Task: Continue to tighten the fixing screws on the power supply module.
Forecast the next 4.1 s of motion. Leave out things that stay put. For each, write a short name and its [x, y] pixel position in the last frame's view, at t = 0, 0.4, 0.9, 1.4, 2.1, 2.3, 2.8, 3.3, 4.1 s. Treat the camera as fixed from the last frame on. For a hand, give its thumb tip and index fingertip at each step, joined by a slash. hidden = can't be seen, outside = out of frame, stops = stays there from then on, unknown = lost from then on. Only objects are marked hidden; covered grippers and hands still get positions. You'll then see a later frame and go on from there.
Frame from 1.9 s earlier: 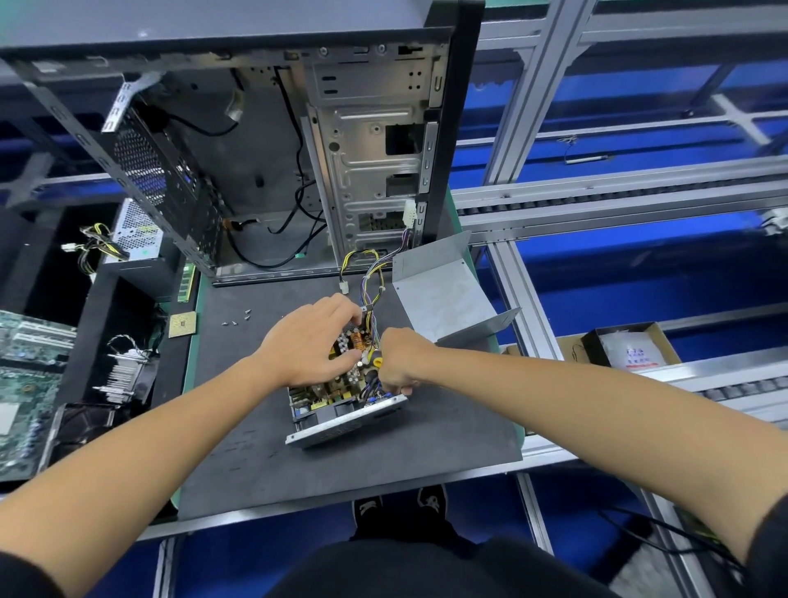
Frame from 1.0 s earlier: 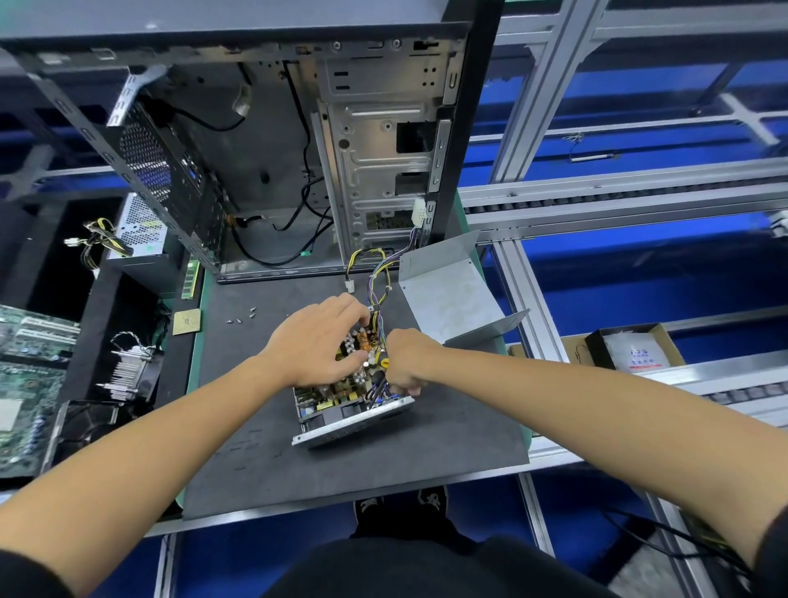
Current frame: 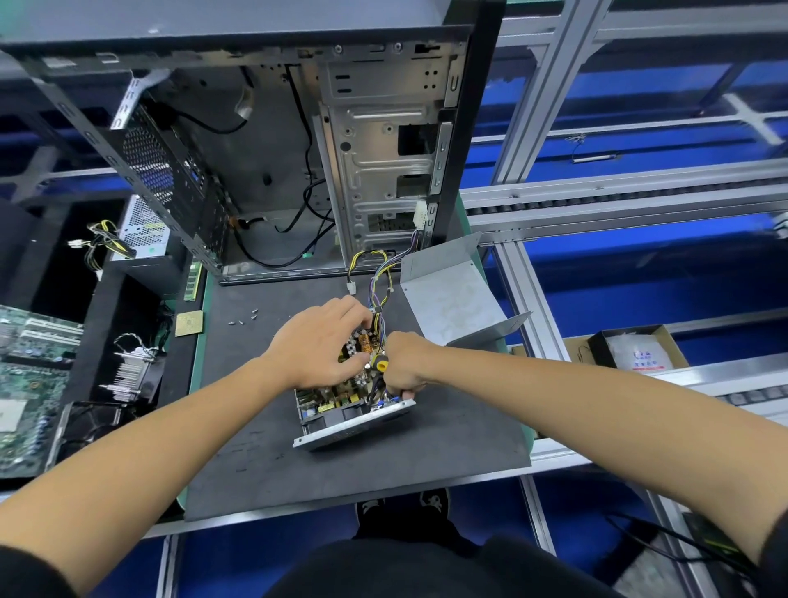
yellow and black screwdriver: [383, 366] [389, 365] [390, 365] [390, 367] [393, 368] [390, 368] [388, 366] [378, 271] [349, 278]
left hand: [365, 353]/[360, 328] [366, 354]/[362, 328] [366, 353]/[361, 328] [366, 354]/[361, 328] [366, 352]/[361, 328] [366, 354]/[361, 329] [366, 355]/[362, 329] [351, 306]/[347, 307] [340, 325]/[336, 330]
right hand: [398, 383]/[396, 377] [409, 378]/[405, 384] [407, 382]/[407, 382] [397, 386]/[403, 381] [398, 390]/[405, 384] [397, 389]/[404, 384] [403, 389]/[409, 387] [387, 290]/[387, 300] [370, 294]/[370, 295]

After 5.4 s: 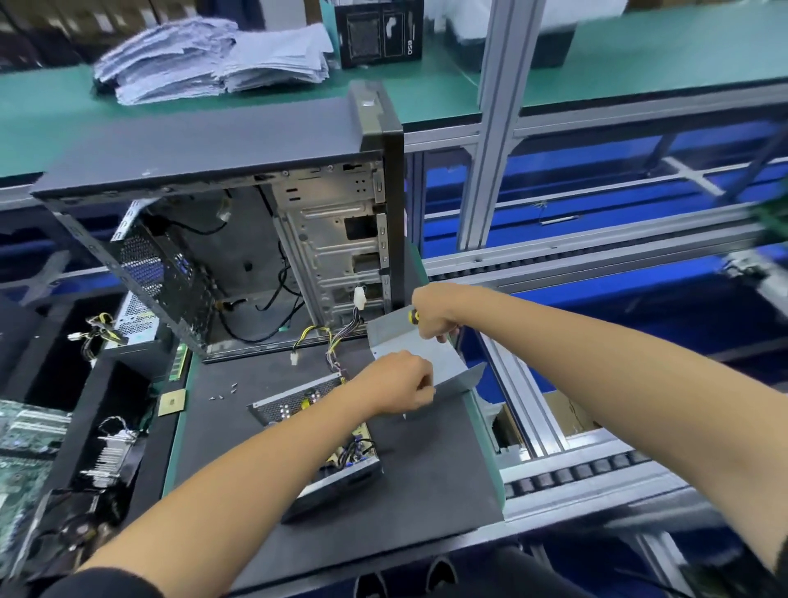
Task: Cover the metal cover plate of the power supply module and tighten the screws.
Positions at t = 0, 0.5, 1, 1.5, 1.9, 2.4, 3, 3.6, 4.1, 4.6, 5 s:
yellow and black screwdriver: [416, 317] [418, 270] [338, 265] [386, 343] [244, 288] [291, 308] [338, 325] [350, 379] [380, 404] [355, 377] [388, 388]
grey metal cover plate: [426, 353] [424, 359] [267, 373] [257, 352] [258, 393] [221, 473] [172, 408] [165, 445] [228, 450] [199, 416] [247, 432]
left hand: [431, 387]/[424, 385] [391, 326]/[386, 343] [262, 367]/[269, 359] [248, 391]/[252, 361] [238, 391]/[241, 380] [210, 376]/[212, 385] [153, 305]/[184, 345] [163, 377]/[194, 363] [227, 392]/[250, 397] [186, 359]/[218, 371] [227, 371]/[239, 404]
right hand: [433, 321]/[442, 331] [425, 274]/[433, 286] [316, 254]/[343, 276] [312, 304]/[353, 324] [231, 334]/[226, 282] [228, 398]/[239, 355] [227, 324]/[271, 332] [266, 369]/[290, 367] [306, 388]/[340, 394] [268, 352]/[307, 375] [315, 371]/[333, 397]

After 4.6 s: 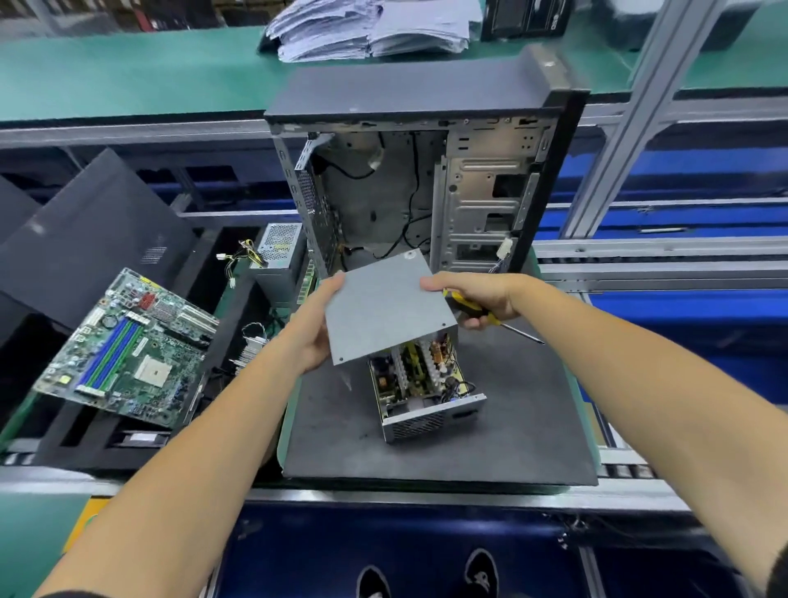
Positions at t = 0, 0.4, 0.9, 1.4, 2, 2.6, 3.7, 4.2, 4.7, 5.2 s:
yellow and black screwdriver: [489, 317] [519, 334] [529, 353] [518, 352] [514, 356] [515, 354] [508, 354] [517, 348] [486, 345] [486, 345]
grey metal cover plate: [388, 307] [424, 327] [431, 345] [423, 355] [426, 370] [423, 360] [418, 370] stops
left hand: [347, 275]/[362, 293] [382, 289]/[381, 322] [391, 302]/[392, 330] [382, 315]/[386, 344] [385, 330]/[392, 360] [383, 320]/[385, 354] [380, 325]/[374, 360] [377, 325]/[365, 345] [380, 327]/[385, 357] [381, 324]/[386, 354]
right hand: [418, 279]/[442, 308] [452, 306]/[460, 333] [460, 330]/[470, 356] [450, 337]/[470, 356] [454, 355]/[486, 365] [450, 343]/[470, 367] [449, 355]/[456, 372] [454, 331]/[461, 357] [453, 315]/[460, 320] [444, 320]/[443, 322]

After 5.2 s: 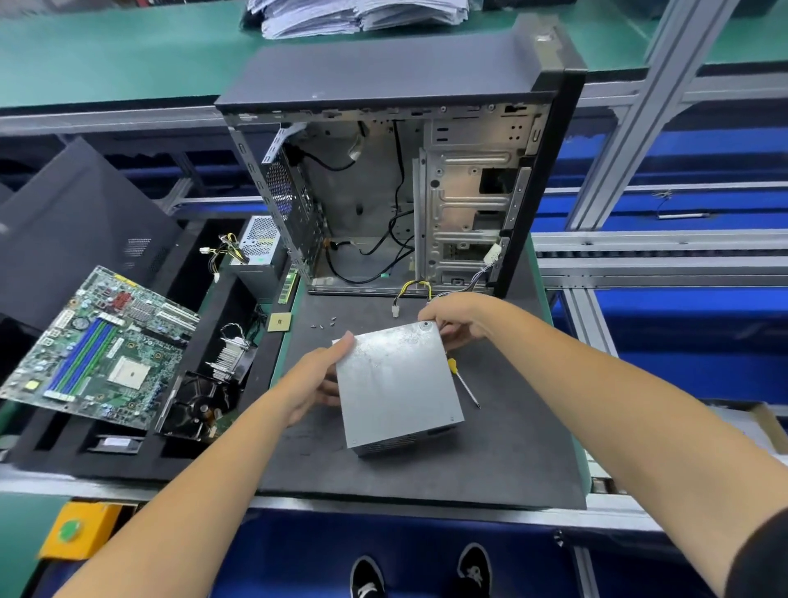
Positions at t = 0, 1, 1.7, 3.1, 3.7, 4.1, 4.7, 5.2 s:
grey metal cover plate: [396, 385] [398, 394] [399, 395] [399, 398] [397, 395] [391, 337] stops
power supply module with cables: [404, 440] [405, 445] [405, 448] [400, 449] [394, 445] [384, 383] stops
left hand: [354, 335]/[363, 364] [414, 340]/[399, 345] [426, 342]/[406, 346] [404, 340]/[396, 331] [364, 341]/[360, 366] [354, 300]/[362, 319] [364, 303]/[372, 320] [356, 307]/[346, 331]
right hand: [426, 327]/[426, 329] [428, 336]/[428, 336] [442, 334]/[437, 331] [412, 324]/[424, 340] [389, 348]/[415, 358] [393, 302]/[418, 312] [385, 305]/[400, 324] [397, 308]/[406, 325]

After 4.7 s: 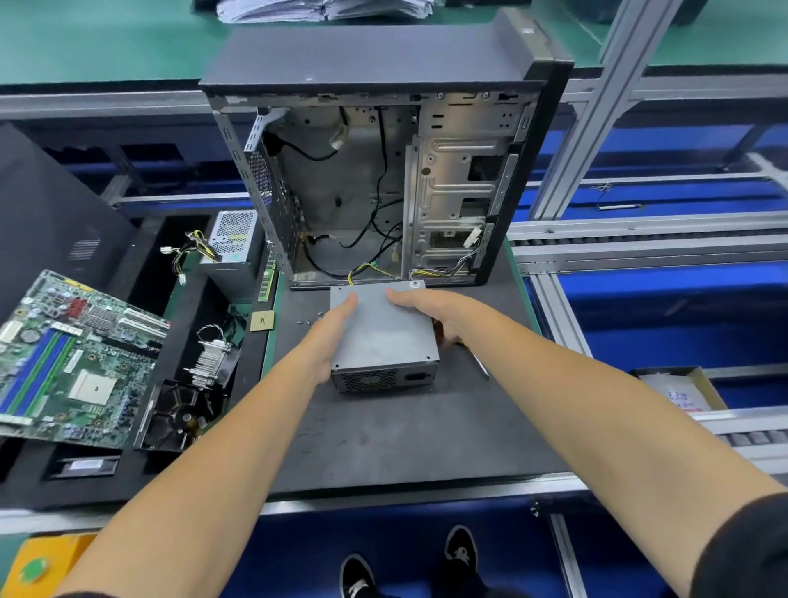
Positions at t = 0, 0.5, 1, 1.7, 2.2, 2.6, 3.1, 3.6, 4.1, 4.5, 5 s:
left hand: [358, 294]/[365, 311] [348, 299]/[335, 325] [347, 297]/[337, 323] [358, 297]/[347, 318] [352, 283]/[338, 317] [353, 286]/[339, 317] [353, 284]/[338, 319] [355, 287]/[344, 322] [353, 285]/[337, 318] [352, 280]/[339, 314] [352, 284]/[345, 314]
right hand: [380, 295]/[393, 314] [391, 298]/[399, 314] [397, 307]/[407, 321] [392, 302]/[406, 313] [390, 288]/[412, 306] [393, 286]/[415, 300] [455, 299]/[447, 297] [455, 301]/[451, 305] [429, 279]/[425, 308] [386, 289]/[404, 318] [389, 301]/[402, 315]

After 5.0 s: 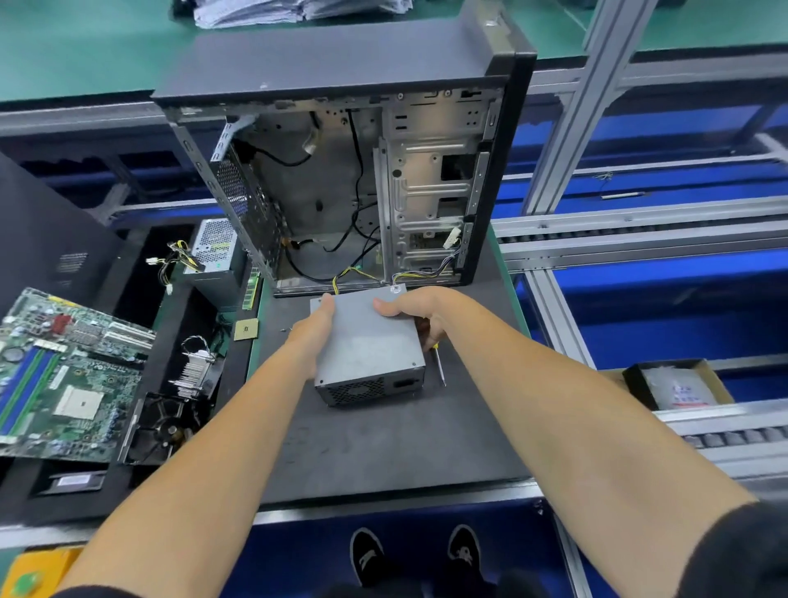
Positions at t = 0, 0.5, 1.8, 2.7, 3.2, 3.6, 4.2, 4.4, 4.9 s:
left hand: [330, 292]/[328, 320] [332, 293]/[331, 319] [339, 289]/[311, 321] [346, 289]/[318, 323] [351, 287]/[317, 321] [343, 287]/[313, 323] [424, 329]/[395, 290] [422, 322]/[400, 290] [419, 317]/[398, 289]
right hand: [367, 308]/[384, 321] [370, 309]/[385, 316] [374, 307]/[388, 319] [381, 306]/[393, 306] [382, 308]/[396, 308] [380, 310]/[399, 311] [426, 331]/[418, 333] [422, 328]/[414, 330] [419, 324]/[407, 333]

